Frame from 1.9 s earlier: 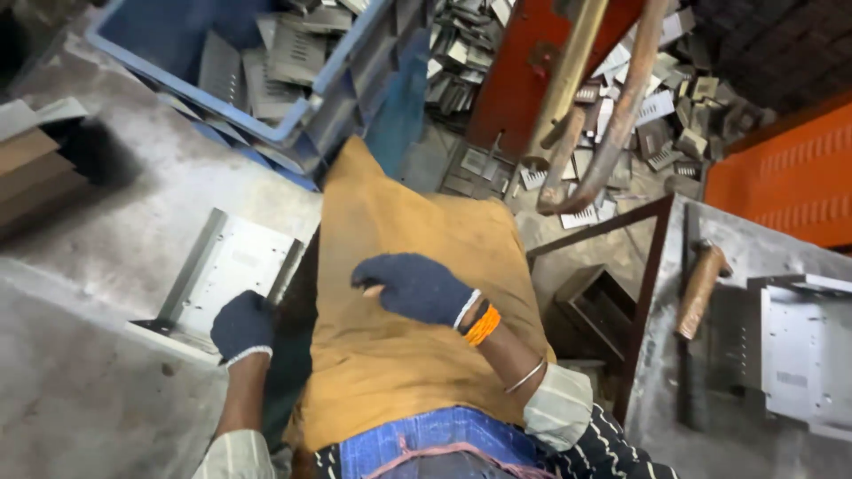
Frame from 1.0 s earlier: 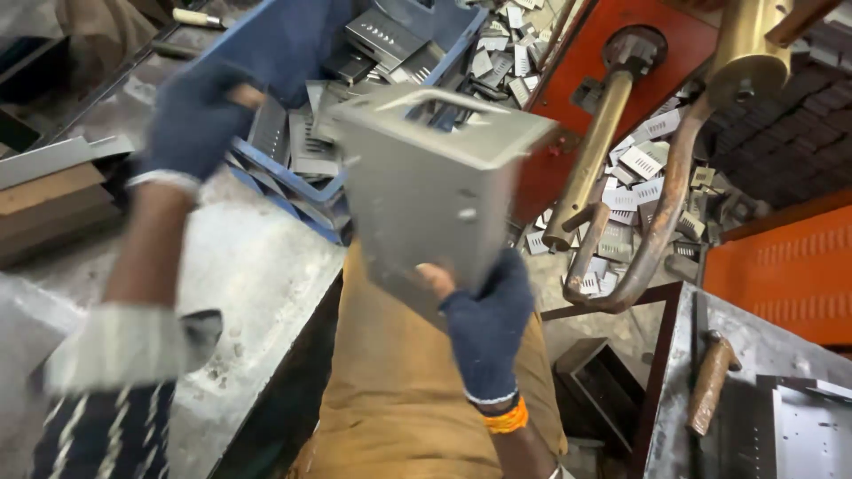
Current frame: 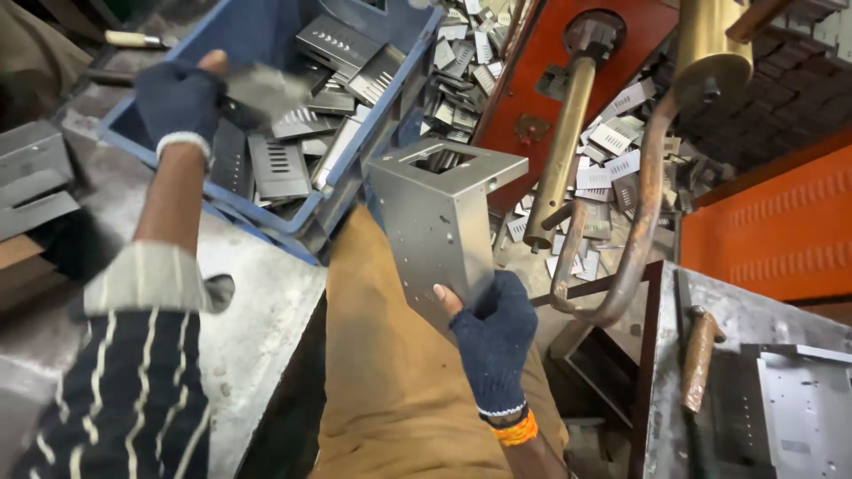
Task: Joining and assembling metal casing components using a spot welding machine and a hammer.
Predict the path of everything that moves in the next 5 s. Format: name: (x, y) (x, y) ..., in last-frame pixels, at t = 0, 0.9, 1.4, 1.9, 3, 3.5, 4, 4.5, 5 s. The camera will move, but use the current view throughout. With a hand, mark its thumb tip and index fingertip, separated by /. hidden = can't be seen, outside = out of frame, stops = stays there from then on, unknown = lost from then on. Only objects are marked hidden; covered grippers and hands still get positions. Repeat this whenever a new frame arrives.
grey perforated metal chassis (first): (437, 233) (549, 286) (794, 327) (643, 316) (634, 316) (643, 299) (668, 266) (675, 270) (705, 272)
small louvered metal panel (first): (264, 93) (308, 241) (419, 273) (447, 289) (511, 315) (538, 314) (560, 252) (562, 255) (582, 247)
left hand: (235, 69)/(213, 83) (342, 292)/(313, 244) (338, 298)/(418, 252) (425, 299)/(478, 309) (503, 293)/(515, 309) (569, 354)/(515, 256) (579, 295)/(538, 212) (582, 291)/(548, 209) (600, 282)/(568, 207)
right hand: (441, 286)/(485, 307) (544, 384)/(590, 349) (790, 374)/(782, 329) (623, 378)/(630, 343) (620, 385)/(631, 345) (623, 358)/(631, 328) (645, 317)/(649, 287) (644, 319)/(652, 288) (668, 328)/(694, 297)

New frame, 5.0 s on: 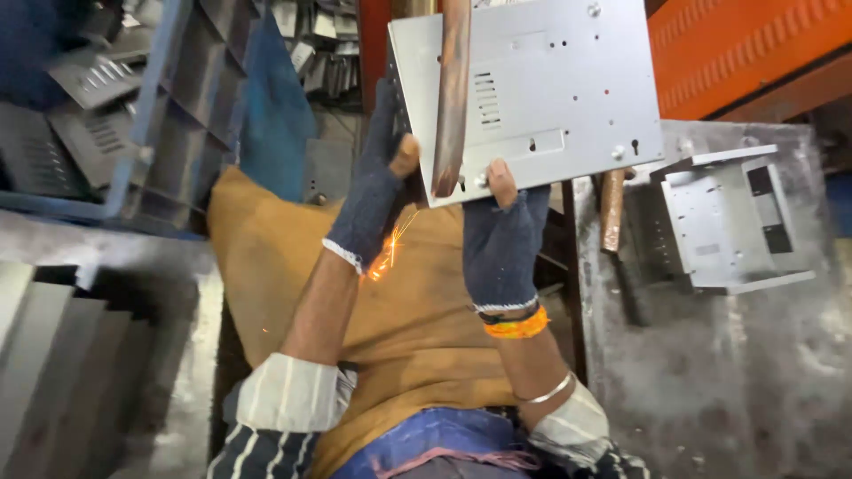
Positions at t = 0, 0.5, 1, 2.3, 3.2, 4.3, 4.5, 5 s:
grey perforated metal chassis (first): (530, 96) (523, 164) (529, 155) (499, 99) (455, 99) (474, 144) (465, 191) (503, 269)
small louvered metal panel (first): (402, 113) (441, 261) (467, 255) (483, 215) hidden (436, 238) (405, 242) (470, 271)
left hand: (421, 145)/(389, 75) (261, 119)/(305, 98) (397, 196)/(418, 159) (427, 206)/(402, 165) (385, 220)/(374, 203) (390, 211)/(372, 195) (394, 226)/(410, 222) (477, 258)/(475, 246)
right hand: (505, 169)/(535, 129) (553, 232)/(544, 188) (559, 197)/(556, 161) (543, 122)/(541, 81) (503, 130)/(500, 82) (516, 175)/(495, 164) (500, 203)/(474, 199) (592, 215)/(628, 193)

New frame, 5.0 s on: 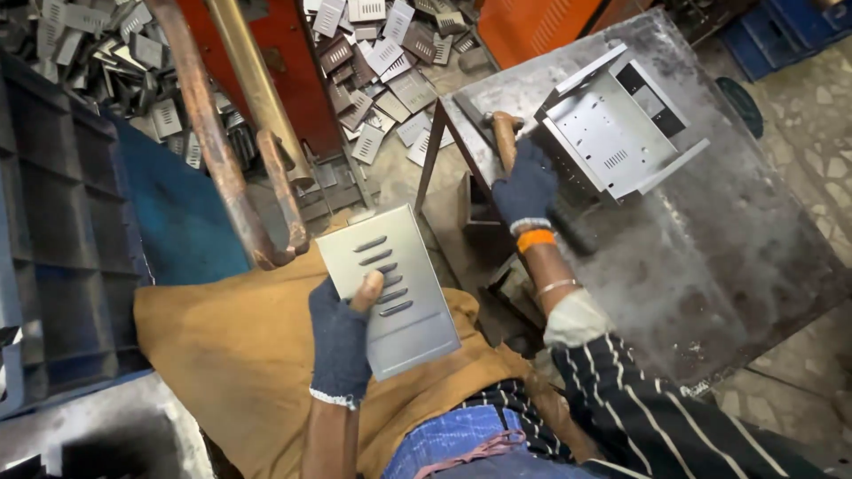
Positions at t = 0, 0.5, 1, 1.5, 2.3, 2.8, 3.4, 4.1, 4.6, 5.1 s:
grey perforated metal chassis (first): (415, 273) (440, 264) (456, 263) (441, 252) (447, 262) (394, 228) (372, 252) (399, 181) (400, 167) (370, 285)
small louvered metal panel (first): (386, 290) (411, 278) (427, 275) (412, 268) (418, 275) (383, 311) (288, 274) (287, 238) (288, 235) (303, 324)
wooden-handled hammer: (507, 144) (516, 207) (494, 208) (534, 188) (502, 196) (498, 120) (506, 142) stops
left hand: (382, 277)/(384, 263) (399, 253)/(405, 239) (412, 247)/(420, 233) (394, 249)/(403, 232) (400, 258)/(406, 239) (359, 293)/(384, 286) (298, 288)/(256, 240) (307, 271)/(267, 183) (305, 252)/(270, 174) (213, 353)/(247, 301)
right hand: (502, 171)/(521, 137) (504, 223)/(513, 185) (484, 227)/(498, 162) (514, 215)/(523, 173) (493, 207)/(487, 180) (485, 159)/(494, 132) (326, 230)/(361, 255) (332, 191)/(373, 208) (322, 180)/(359, 193) (359, 261)/(389, 298)

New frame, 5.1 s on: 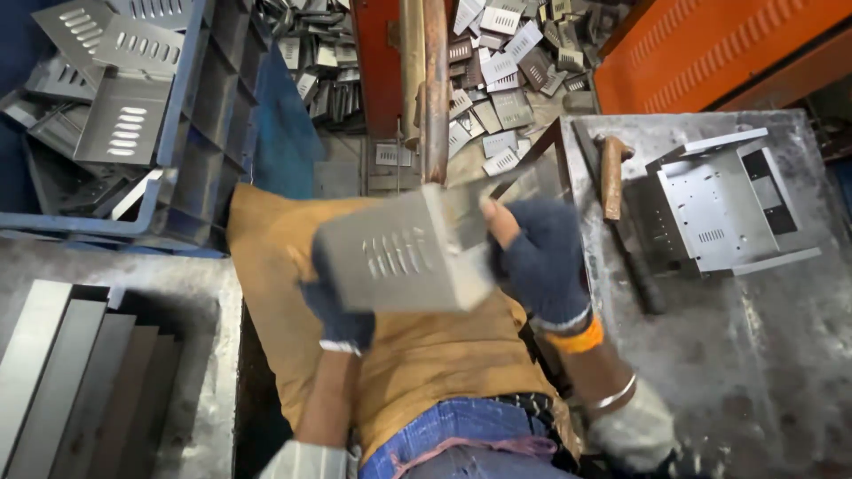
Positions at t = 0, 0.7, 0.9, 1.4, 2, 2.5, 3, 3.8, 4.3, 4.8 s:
grey perforated metal chassis (first): (459, 246) (337, 34) (336, 17) (346, 13) (355, 13) (432, 49) (734, 212) (772, 164) (662, 191) (662, 191)
small louvered metal panel (first): (389, 255) (459, 165) (462, 160) (466, 167) (478, 153) (461, 189) (729, 288) (695, 234) (675, 202) (675, 202)
grey perforated metal chassis (second): (27, 353) (27, 353) (27, 353) (27, 353) (27, 353) (27, 353) hidden hidden outside (82, 360)
stack of nested metal chassis: (106, 392) (106, 392) (106, 392) (106, 392) (106, 392) (106, 392) hidden hidden (86, 406) (193, 367)
left hand: (293, 251)/(335, 221) (413, 136)/(380, 150) (412, 140)/(376, 156) (406, 150)/(380, 159) (424, 144)/(399, 146) (413, 165)/(381, 187) (656, 317)/(673, 267) (562, 273)/(566, 261) (109, 319)/(43, 316) (157, 333)/(103, 368)
right hand: (478, 214)/(485, 258) (442, 199)/(463, 125) (438, 204)/(460, 132) (443, 202)/(466, 136) (483, 171)/(487, 128) (494, 174)/(474, 142) (797, 243)/(765, 258) (660, 196)/(681, 191) (308, 305)/(316, 294) (282, 329)/(287, 315)

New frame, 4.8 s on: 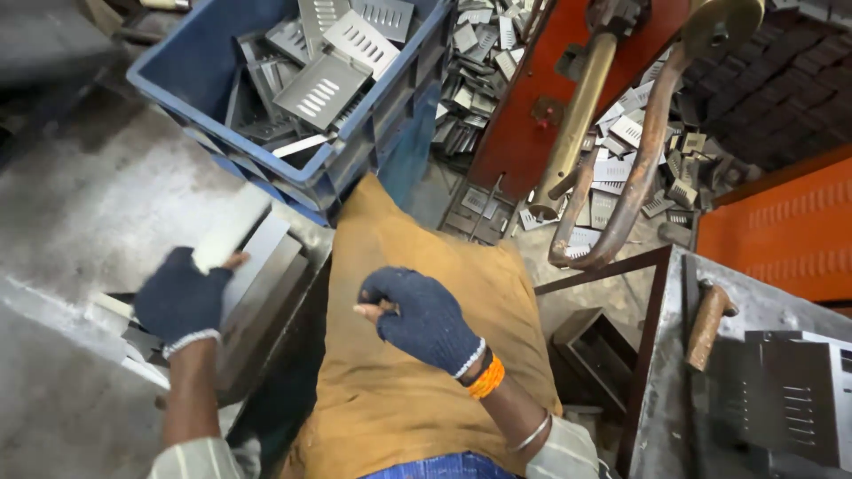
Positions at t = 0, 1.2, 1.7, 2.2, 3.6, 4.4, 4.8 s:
grey perforated metal chassis (second): (213, 259) (465, 224) (846, 228) (742, 267) (771, 263) (773, 196) (786, 196)
small louvered metal panel (second): (319, 90) (344, 90) (286, 110) (440, 271) (516, 269) (524, 203) (526, 200)
left hand: (245, 256)/(191, 263) (312, 91)/(303, 92) (297, 157)/(292, 101) (445, 263)/(466, 258) (557, 298)/(518, 220) (567, 249)/(519, 172) (569, 247)/(521, 170)
right hand: (360, 312)/(369, 303) (454, 297)/(482, 272) (791, 305)/(823, 271) (666, 291)/(660, 258) (623, 322)/(637, 298) (631, 251)/(633, 227) (633, 248)/(644, 223)

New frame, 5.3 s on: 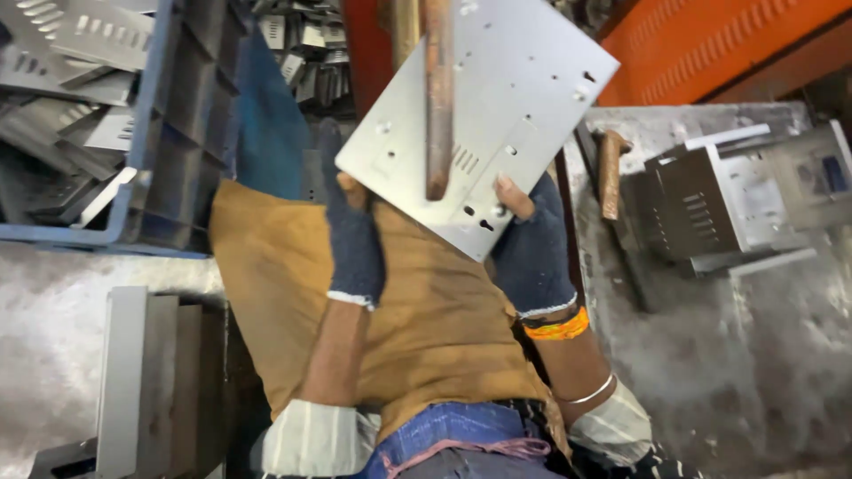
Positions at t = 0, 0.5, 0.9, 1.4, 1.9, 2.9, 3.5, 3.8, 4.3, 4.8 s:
grey perforated metal chassis (second): (479, 122) (487, 110) (486, 103) (492, 109) (476, 96) (419, 92) (401, 93) (393, 77) (494, 96) (442, 143)
small louvered metal panel (second): (406, 224) (462, 223) (461, 223) (463, 221) (465, 219) (418, 220) (386, 219) (423, 218) (489, 217) (392, 221)
left hand: (347, 178)/(330, 136) (383, 192)/(391, 163) (379, 193)/(389, 164) (380, 197)/(388, 175) (416, 214)/(388, 197) (344, 211)/(338, 193) (309, 198)/(310, 192) (310, 188)/(298, 162) (463, 245)/(405, 177) (370, 210)/(328, 209)
right hand: (504, 178)/(499, 140) (540, 137)/(522, 114) (529, 147)/(531, 121) (530, 151)/(536, 120) (534, 124)/(522, 101) (481, 128)/(477, 97) (455, 124)/(452, 92) (443, 115)/(448, 86) (551, 124)/(538, 91) (483, 197)/(497, 168)

